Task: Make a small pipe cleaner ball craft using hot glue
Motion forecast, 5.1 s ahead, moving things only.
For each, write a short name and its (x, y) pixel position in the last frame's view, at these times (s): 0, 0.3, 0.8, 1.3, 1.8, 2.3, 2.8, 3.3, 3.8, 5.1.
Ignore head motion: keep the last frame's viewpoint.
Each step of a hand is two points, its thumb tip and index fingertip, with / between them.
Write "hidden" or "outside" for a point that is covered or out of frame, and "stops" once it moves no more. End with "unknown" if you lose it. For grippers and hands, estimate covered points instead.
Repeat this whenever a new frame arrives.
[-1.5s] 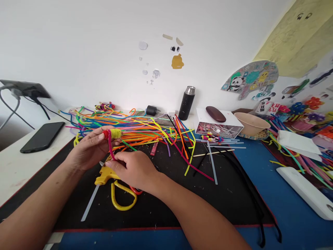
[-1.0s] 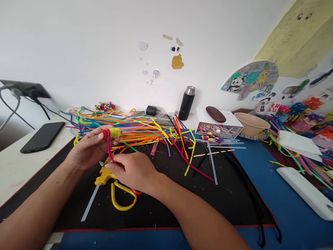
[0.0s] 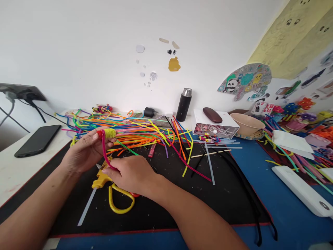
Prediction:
yellow and red pipe cleaner ball on a green stem: (108, 134) (106, 133) (97, 133) (86, 130) (85, 130) (101, 137) (112, 140) (120, 145) (120, 143) (122, 146)
magenta pipe cleaner: (107, 161) (109, 162) (107, 163) (78, 138) (106, 175) (106, 182) (113, 184) (117, 183) (119, 182) (125, 185)
left hand: (100, 137)/(103, 131) (96, 136)/(99, 131) (90, 131)/(98, 130) (79, 129)/(89, 127) (72, 130)/(90, 127) (89, 138)/(103, 135) (100, 139)/(109, 140) (116, 142)/(120, 144) (113, 146)/(119, 148) (123, 150)/(123, 145)
right hand: (102, 173)/(113, 175) (101, 173)/(112, 175) (103, 174)/(111, 175) (119, 144)/(121, 152) (135, 130)/(136, 138) (130, 134)/(134, 143) (126, 139)/(131, 147) (118, 147)/(122, 144) (121, 146)/(125, 144) (182, 140)/(187, 141)

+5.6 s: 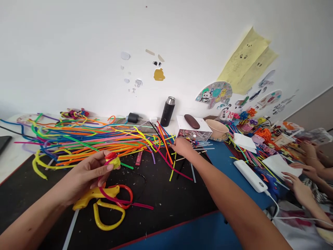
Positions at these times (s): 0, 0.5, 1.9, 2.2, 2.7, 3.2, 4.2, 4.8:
yellow and red pipe cleaner ball on a green stem: (113, 162) (105, 157) (105, 157) (105, 157) (106, 158) (108, 158) (109, 154) (111, 157)
magenta pipe cleaner: (118, 201) (111, 200) (106, 209) (107, 208) (110, 206) (123, 195) (128, 184) (139, 176)
red pipe cleaner: hidden hidden (112, 171) (115, 168) (149, 155) (147, 169) stops
left hand: (116, 165)/(113, 162) (108, 161)/(105, 159) (107, 164)/(106, 159) (109, 163)/(108, 159) (109, 161)/(105, 159) (111, 162)/(107, 156) (106, 159)/(113, 148) (113, 160)/(119, 151)
right hand: (171, 145)/(175, 146) (177, 144)/(180, 148) (140, 204)/(146, 209) (143, 203)/(149, 208) (150, 171)/(157, 178) (118, 187)/(123, 181) (120, 178)/(129, 186) (133, 165)/(136, 174)

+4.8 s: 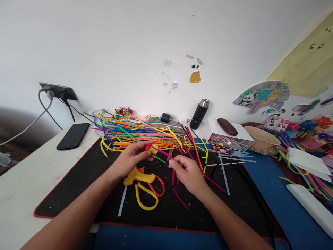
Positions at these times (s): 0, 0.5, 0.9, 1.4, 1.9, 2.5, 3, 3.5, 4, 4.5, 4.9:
yellow and red pipe cleaner ball on a green stem: (152, 149) (158, 162) (157, 164) (156, 166) (153, 162) (151, 156) (150, 157) (148, 157) (140, 146) (140, 148) (142, 150)
magenta pipe cleaner: (173, 170) (184, 159) (184, 160) (184, 160) (182, 163) (182, 165) (182, 167) (181, 167) (190, 171) (205, 158) (193, 144)
left hand: (155, 151)/(157, 145) (161, 164)/(164, 159) (160, 165)/(164, 159) (155, 164)/(163, 158) (151, 161)/(162, 155) (149, 152)/(158, 152) (156, 157)/(158, 154) (156, 157)/(158, 155) (141, 145)/(146, 141) (144, 146)/(147, 143) (145, 147)/(149, 143)
right hand: (170, 159)/(170, 168) (185, 151)/(183, 161) (185, 152)/(184, 161) (185, 152)/(184, 162) (183, 155)/(182, 164) (183, 158)/(181, 167) (182, 161)/(181, 171) (181, 162)/(180, 172) (191, 161)/(190, 171) (209, 145)/(204, 152) (209, 133)/(206, 139)

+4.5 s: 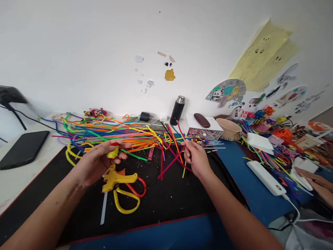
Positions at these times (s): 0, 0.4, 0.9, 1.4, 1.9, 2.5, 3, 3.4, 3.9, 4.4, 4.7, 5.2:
yellow and red pipe cleaner ball on a green stem: (113, 151) (116, 153) (119, 153) (120, 153) (121, 155) (120, 155) (122, 164) (119, 162) (120, 163) (118, 160) (121, 159) (118, 155)
red pipe cleaner: (162, 155) (162, 155) (162, 155) (164, 159) (162, 158) (175, 151) (133, 163) (126, 155) (118, 154) (107, 143) (116, 140) (130, 149)
left hand: (118, 148)/(122, 144) (120, 149)/(125, 145) (123, 148)/(127, 143) (124, 149)/(127, 145) (126, 151)/(129, 147) (125, 150)/(128, 146) (127, 159)/(135, 149) (126, 156)/(131, 154) (125, 157)/(131, 154) (123, 154)/(128, 152) (125, 153)/(130, 151) (123, 150)/(126, 146)
right hand: (185, 139)/(181, 145) (185, 127)/(184, 133) (162, 153)/(166, 157) (165, 155)/(167, 159) (161, 154)/(164, 156) (174, 147)/(179, 153) (140, 182)/(145, 182) (148, 164)/(152, 166) (144, 157)/(146, 159) (130, 149)/(134, 158) (132, 150)/(137, 161) (135, 153)/(143, 164)

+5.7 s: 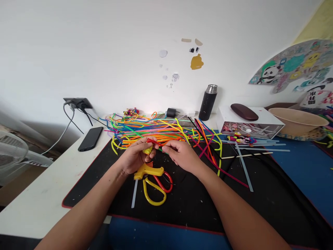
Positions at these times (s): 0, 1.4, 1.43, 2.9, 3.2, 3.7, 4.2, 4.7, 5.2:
yellow and red pipe cleaner ball on a green stem: (148, 149) (155, 144) (155, 145) (157, 146) stops
red pipe cleaner: (155, 143) (162, 142) stops
left hand: (154, 145)/(156, 141) (156, 144)/(158, 130) (157, 144)/(158, 130) (159, 150)/(157, 141) (159, 152)/(156, 143) (158, 151)/(154, 146) (160, 153)/(155, 148) (159, 151)/(157, 148) (153, 142)/(153, 145)
right hand: (162, 148)/(164, 156) (155, 149)/(158, 152) (155, 149)/(158, 152) (160, 147)/(164, 150) (160, 147)/(164, 151) (159, 146)/(163, 150) (160, 145)/(162, 148) (159, 146)/(160, 148) (158, 149)/(159, 149)

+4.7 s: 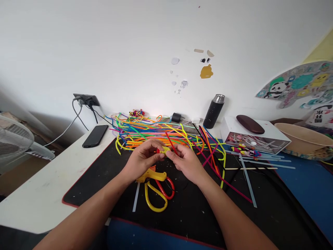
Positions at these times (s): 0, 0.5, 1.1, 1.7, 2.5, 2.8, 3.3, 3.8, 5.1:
yellow and red pipe cleaner ball on a green stem: (164, 151) (162, 152) (163, 153) (164, 156) (154, 139) (158, 137) (153, 129) (142, 124) (147, 130)
red pipe cleaner: (172, 144) (171, 146) (172, 145) (172, 145) (173, 147) (182, 157) (204, 183) stops
yellow hot glue gun: (148, 175) (148, 175) (148, 175) (148, 175) (148, 175) (148, 175) (146, 171) (151, 158) (175, 144)
left hand: (166, 155)/(163, 152) (160, 146)/(160, 148) (161, 152)/(161, 148) (164, 158)/(164, 151) (152, 140)/(152, 134) (155, 139)/(157, 132) (149, 132)/(151, 126) (140, 126)/(141, 121) (146, 132)/(146, 125)
right hand: (166, 150)/(165, 152) (164, 154)/(164, 153) (164, 153)/(165, 154) (165, 152)/(165, 152) (174, 151)/(175, 150) (157, 165)/(159, 153) (148, 178)/(150, 170) (155, 161)/(154, 160) (173, 143)/(169, 155)

